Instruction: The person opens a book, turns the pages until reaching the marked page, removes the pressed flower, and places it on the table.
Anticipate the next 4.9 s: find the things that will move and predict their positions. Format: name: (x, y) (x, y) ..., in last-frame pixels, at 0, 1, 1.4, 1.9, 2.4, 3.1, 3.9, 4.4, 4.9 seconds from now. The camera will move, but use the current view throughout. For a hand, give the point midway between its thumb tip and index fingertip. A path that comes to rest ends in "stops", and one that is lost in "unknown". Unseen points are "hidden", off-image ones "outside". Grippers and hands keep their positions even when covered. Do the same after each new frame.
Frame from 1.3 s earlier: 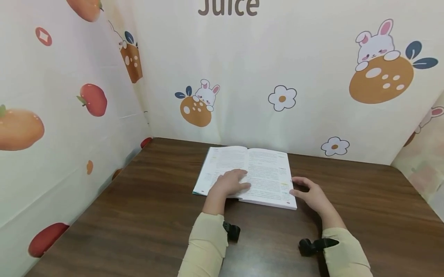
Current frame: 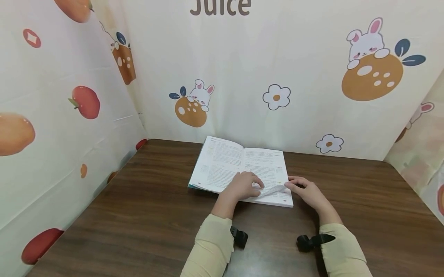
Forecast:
left hand: (263, 190) (270, 185) (263, 174) (252, 163) (240, 157) (223, 154) (203, 174) (198, 186) (224, 171)
right hand: (288, 185) (292, 176) (289, 183) stops

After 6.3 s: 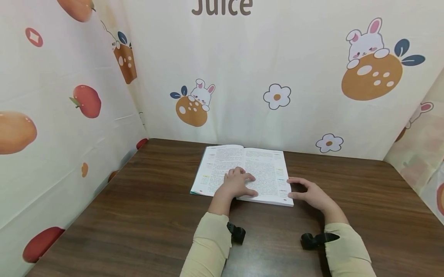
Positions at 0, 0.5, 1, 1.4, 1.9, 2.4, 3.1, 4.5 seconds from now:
left hand: (257, 188) (258, 189) (264, 197) (267, 200) (267, 200) (266, 197) (255, 177) (202, 184)

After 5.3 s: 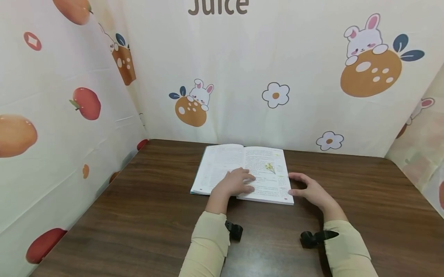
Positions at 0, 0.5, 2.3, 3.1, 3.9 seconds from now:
yellow pressed flower: (270, 168) (270, 168) (306, 174) stops

